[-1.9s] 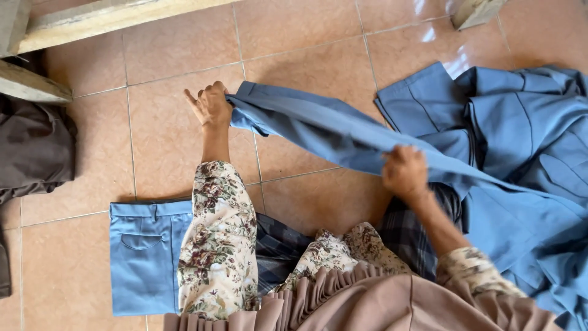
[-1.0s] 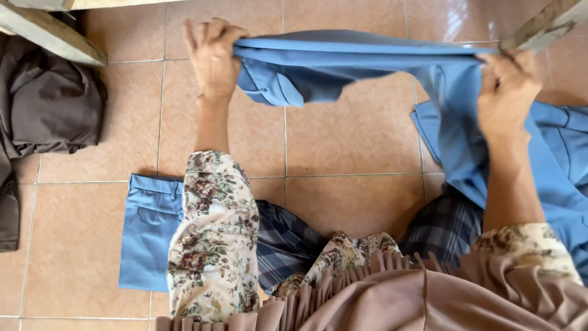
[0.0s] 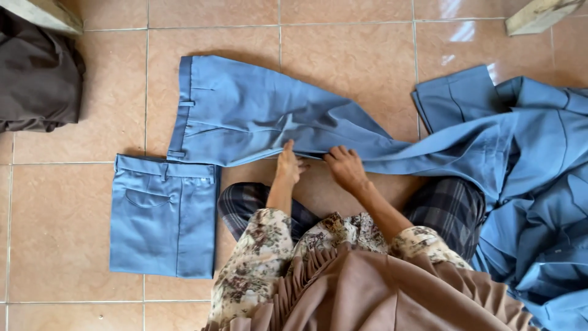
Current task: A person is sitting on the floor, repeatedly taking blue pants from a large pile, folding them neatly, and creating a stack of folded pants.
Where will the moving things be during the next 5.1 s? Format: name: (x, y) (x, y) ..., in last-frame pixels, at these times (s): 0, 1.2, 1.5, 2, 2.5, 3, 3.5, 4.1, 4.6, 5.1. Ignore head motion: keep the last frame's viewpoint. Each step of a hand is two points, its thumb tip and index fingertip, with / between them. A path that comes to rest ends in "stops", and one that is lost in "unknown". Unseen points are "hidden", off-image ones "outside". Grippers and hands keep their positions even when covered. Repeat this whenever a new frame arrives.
blue pants: (345, 133) (292, 133) (289, 133) (288, 136) (286, 133) (287, 133) (288, 135) (289, 134) (335, 137) (292, 123)
left hand: (289, 139)/(289, 145) (186, 172)/(195, 173) (218, 159)/(200, 154) (331, 194)/(330, 192) (301, 159)/(305, 166) (284, 168)/(273, 161) (286, 177)/(280, 167) (298, 158)/(293, 145) (390, 165)/(385, 153) (285, 140)/(294, 143)
right hand: (328, 161)/(327, 160) (404, 183)/(391, 179) (396, 165)/(408, 156) (391, 174)/(403, 165) (395, 136)/(390, 116) (397, 150)/(397, 136) (392, 160)/(399, 158) (387, 158)/(393, 153) (469, 152)/(474, 132) (325, 154)/(334, 133)

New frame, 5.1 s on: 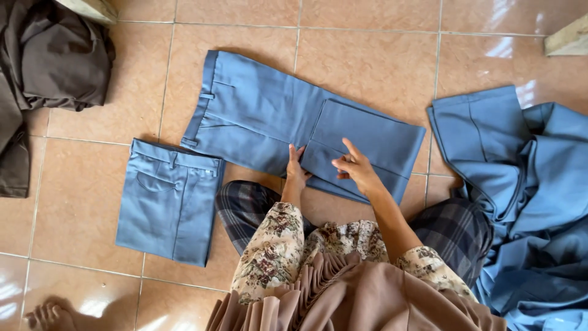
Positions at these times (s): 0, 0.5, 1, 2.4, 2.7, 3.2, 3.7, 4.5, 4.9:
blue pants: (308, 127) (309, 131) (319, 133) (356, 149) (354, 153) (352, 150) (350, 148) (353, 151) (355, 151)
left hand: (298, 143)/(307, 146) (302, 164)/(296, 153) (325, 171)/(322, 155) (296, 173)/(290, 164) (330, 167)/(322, 149) (323, 166)/(323, 148) (321, 165)/(321, 148) (320, 166)/(318, 149) (316, 171)/(291, 162)
right hand: (334, 163)/(347, 142) (400, 174)/(417, 164) (422, 175)/(430, 165) (382, 188)/(391, 168) (345, 174)/(349, 158) (396, 154)/(406, 141) (375, 127)/(380, 111) (360, 201)/(375, 180) (359, 209)/(379, 176)

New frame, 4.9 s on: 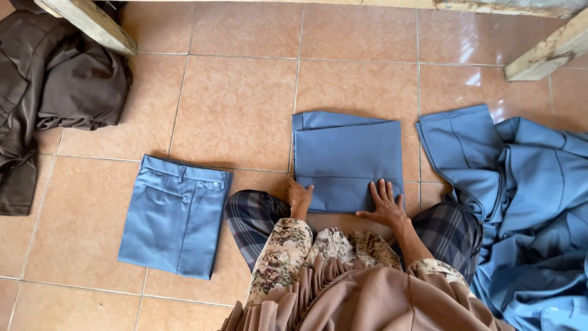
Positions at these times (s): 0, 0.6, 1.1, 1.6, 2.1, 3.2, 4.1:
blue pants: (347, 162) (322, 177) (349, 167) (341, 171) (279, 189) (147, 229) (130, 236)
left hand: (312, 183)/(288, 176) (315, 181)/(296, 179) (333, 197)/(325, 194) (331, 199)/(321, 200) (259, 201)/(259, 188) (197, 272)/(184, 275) (180, 268)/(153, 279)
right hand: (354, 213)/(371, 183) (351, 223)/(338, 201) (346, 201)/(339, 204) (363, 196)/(363, 199) (354, 136)/(358, 126) (223, 188)/(223, 170) (211, 185)/(205, 169)

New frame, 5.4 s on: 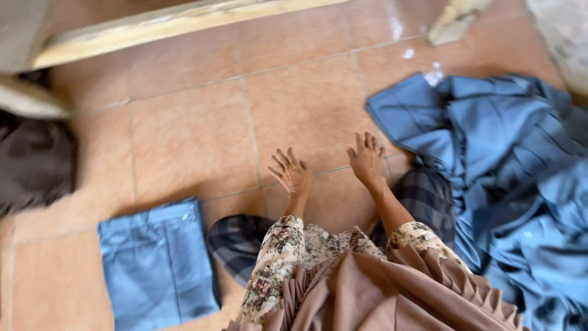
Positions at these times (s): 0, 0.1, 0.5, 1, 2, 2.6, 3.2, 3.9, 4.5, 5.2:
blue pants: hidden hidden outside outside outside outside (567, 197) (472, 197) (392, 169) (327, 170)
left hand: (302, 163)/(289, 149) (319, 156)/(308, 141) (445, 170)/(451, 151) (498, 188)/(506, 177) (486, 160)/(469, 145) (403, 147)/(381, 127) (395, 120)/(390, 115) (337, 142)/(318, 152) (243, 144)/(239, 146) (163, 178)/(147, 183)
right hand: (346, 149)/(356, 134) (365, 147)/(376, 133) (479, 179)/(497, 169) (528, 209)/(543, 202) (518, 172)/(521, 159) (483, 157)/(508, 142) (511, 101)/(516, 98) (356, 180)/(358, 167) (331, 184)/(319, 160) (286, 192)/(275, 181)

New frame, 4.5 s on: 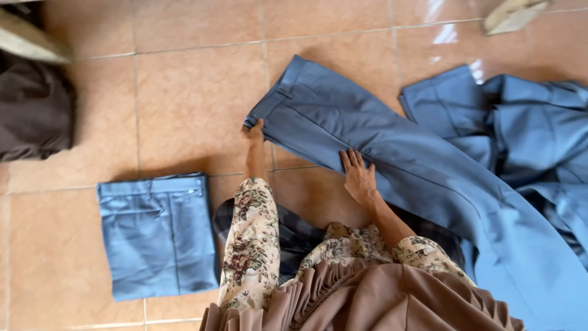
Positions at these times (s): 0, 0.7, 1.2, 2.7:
blue pants: (423, 175) (352, 165) (358, 166) (261, 151)
left hand: (259, 117)/(255, 118) (170, 145)/(152, 148) (290, 187)/(279, 188) (173, 173)/(172, 183)
right hand: (352, 178)/(343, 151) (302, 179)/(291, 166) (313, 160)/(306, 156) (338, 203)/(325, 183)

